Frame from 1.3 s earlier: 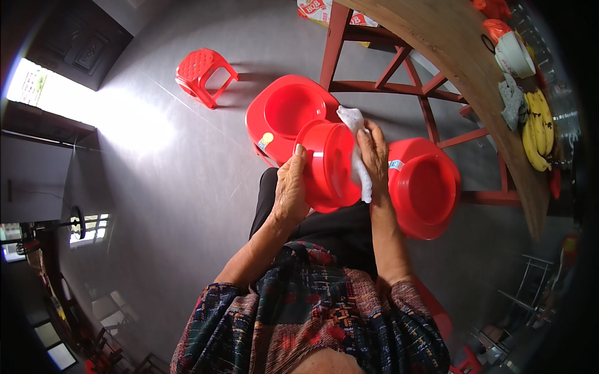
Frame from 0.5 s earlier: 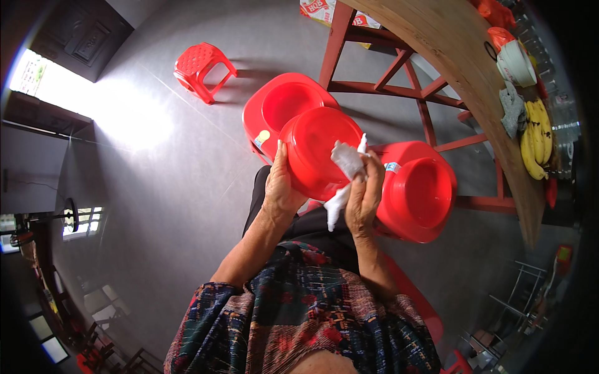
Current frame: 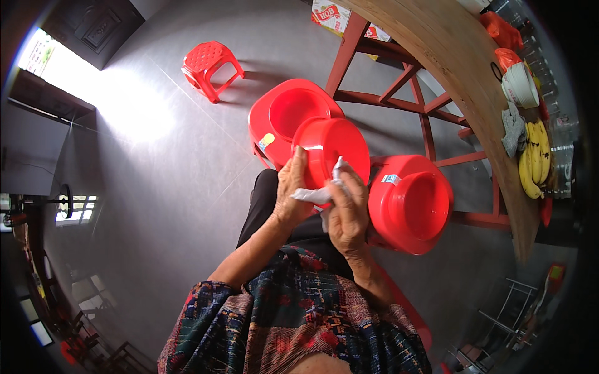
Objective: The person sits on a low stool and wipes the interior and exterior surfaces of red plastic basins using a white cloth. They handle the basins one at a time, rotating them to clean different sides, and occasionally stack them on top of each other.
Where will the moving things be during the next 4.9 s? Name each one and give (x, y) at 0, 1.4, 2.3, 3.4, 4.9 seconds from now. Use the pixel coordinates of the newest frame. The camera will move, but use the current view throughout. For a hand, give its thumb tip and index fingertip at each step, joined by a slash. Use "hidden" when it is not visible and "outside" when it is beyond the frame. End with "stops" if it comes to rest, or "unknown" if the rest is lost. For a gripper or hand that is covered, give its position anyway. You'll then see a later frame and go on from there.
white cloth: (328, 187) (340, 214) (344, 214) (425, 269) (444, 248)
red plastic basin: (330, 157) (305, 129) (300, 116) stops
left hand: (301, 156)/(308, 140) (317, 169)/(320, 161) (307, 145)/(308, 139) (396, 187)/(390, 179) (398, 184)/(391, 181)
right hand: (335, 197)/(333, 182) (343, 199)/(338, 186) (349, 207)/(345, 199) (425, 254)/(422, 255) (435, 219)/(435, 222)

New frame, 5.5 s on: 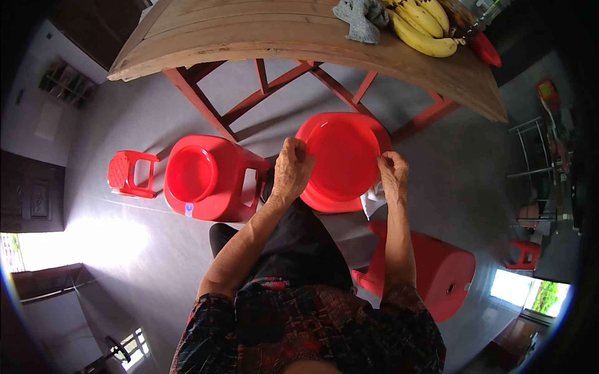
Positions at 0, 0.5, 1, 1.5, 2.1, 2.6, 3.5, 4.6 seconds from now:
white cloth: (373, 199) (373, 199) (392, 192) (259, 161) (244, 164) (238, 167) (262, 178) (233, 232)
red plastic basin: (341, 159) (291, 148) (267, 163) (271, 179) (263, 182) (256, 183) (244, 187) (234, 192)
left hand: (314, 157)/(304, 150) (263, 162)/(255, 140) (244, 184)/(231, 165) (245, 193)/(233, 174) (234, 196)/(226, 177) (224, 196)/(216, 177) (218, 201)/(207, 180) (216, 208)/(199, 187)
right hand: (379, 156)/(380, 157) (391, 167)/(397, 153) (405, 182)/(413, 174) (288, 180)/(275, 162) (272, 181)/(268, 171) (260, 175)/(252, 156) (280, 188)/(267, 174) (238, 240)/(226, 228)

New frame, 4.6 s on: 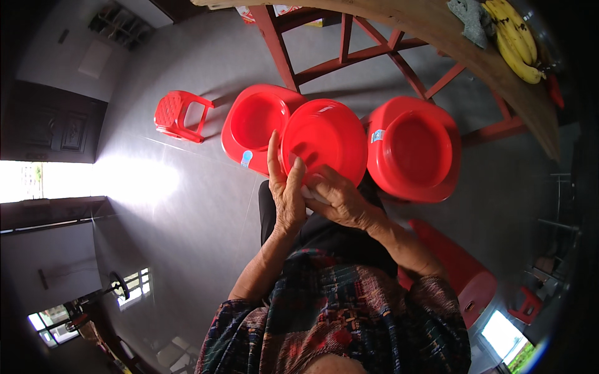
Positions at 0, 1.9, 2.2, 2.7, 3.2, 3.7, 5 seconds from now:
white cloth: (314, 189) (331, 143) (299, 163) (311, 117) (327, 176) (370, 126) (345, 141)
red plastic basin: (324, 147) (333, 153) (326, 149) (331, 154) (325, 157) (309, 161) (326, 171)
left hand: (300, 159)/(282, 133) (302, 154)/(294, 131) (277, 149)/(289, 134) (294, 157)/(289, 135) (298, 157)/(282, 130) (319, 201)/(314, 183) (336, 212)/(331, 205)
right hand: (309, 199)/(302, 183) (332, 146)/(339, 125) (301, 176)/(291, 154) (319, 141)/(306, 127) (324, 194)/(326, 191) (363, 137)/(367, 105) (339, 138)/(336, 131)

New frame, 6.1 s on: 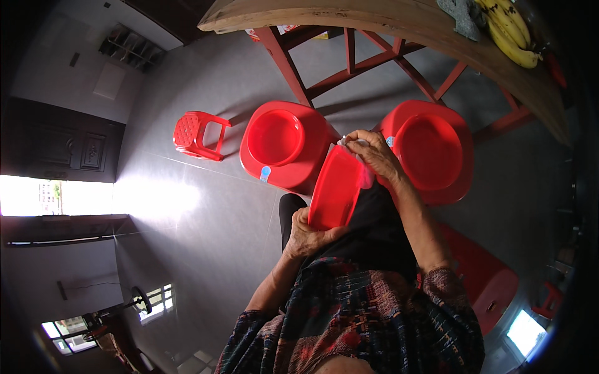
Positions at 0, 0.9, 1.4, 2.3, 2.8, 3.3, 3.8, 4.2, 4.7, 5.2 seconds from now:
white cloth: (358, 157) (351, 163) (323, 160) (360, 160) (332, 174) (315, 165) (348, 166) (330, 169) (335, 171) (343, 176)
red plastic basin: (336, 188) (311, 173) (315, 177) (320, 184) (314, 167) (305, 159) (308, 166) (313, 169) (327, 183) (315, 168)
left hand: (347, 229)/(340, 213) (303, 206)/(295, 172) (316, 204)/(310, 177) (304, 217)/(301, 180) (301, 172)/(307, 161) (276, 167)/(300, 160) (268, 172)/(288, 153) (278, 175)/(298, 158) (312, 193)/(327, 187) (306, 178)/(318, 174)
right hand: (344, 140)/(340, 144) (351, 152)/(345, 140) (324, 155)/(318, 136) (351, 149)/(340, 141) (340, 183)/(330, 166) (309, 198)/(299, 182) (354, 158)/(353, 142) (338, 172)/(332, 146) (333, 154)/(332, 143) (341, 178)/(344, 153)

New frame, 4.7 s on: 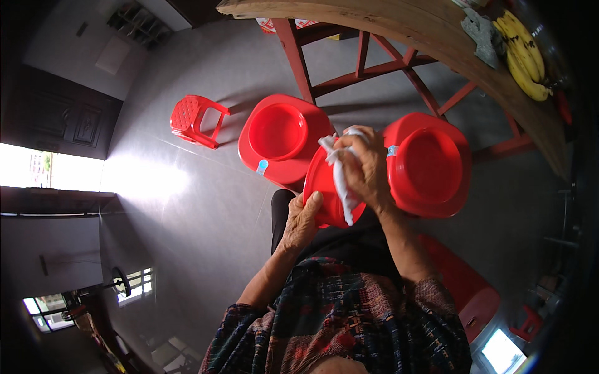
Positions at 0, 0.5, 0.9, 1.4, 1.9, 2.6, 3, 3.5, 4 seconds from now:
white cloth: (341, 173) (346, 179) (368, 170) (363, 208) (373, 154) (326, 190) (338, 159) (335, 147) (316, 208)
red plastic basin: (330, 184) (319, 167) (330, 160) (331, 162) (325, 171) (344, 176) (331, 174) (333, 174) (328, 174)
left hand: (314, 192)/(329, 188) (310, 177)/(321, 174) (351, 198)/(348, 183) (320, 183)/(290, 157) (296, 181)/(288, 161) (309, 171)/(308, 160) (299, 170)/(301, 163) (294, 174)/(302, 168) (276, 172)/(300, 171)
right hand: (340, 156)/(341, 145) (344, 181)/(350, 156) (352, 172)/(370, 141) (371, 174)/(370, 148) (391, 158)/(385, 135) (334, 201)/(330, 194) (349, 172)/(351, 169) (339, 160)/(342, 143) (323, 205)/(315, 204)

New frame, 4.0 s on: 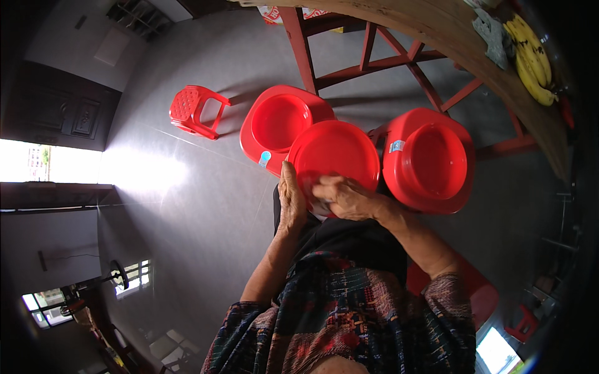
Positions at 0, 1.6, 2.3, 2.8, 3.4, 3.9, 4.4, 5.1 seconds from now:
white cloth: (321, 201) (355, 211) (367, 208) (400, 210) (423, 210) stops
red plastic basin: (333, 166) (278, 125) (285, 125) stops
left hand: (280, 163)/(305, 163) (244, 132)/(248, 139) (257, 130)/(242, 130) (370, 135)/(365, 131) (402, 138)/(395, 135) (406, 130)/(399, 126) (401, 133)/(396, 126) (416, 138)/(409, 131)
right hand: (328, 199)/(320, 197) (364, 222)/(357, 205) (377, 219)/(372, 201) (404, 221)/(404, 205) (426, 222)/(428, 205) (428, 214)/(431, 202) stops

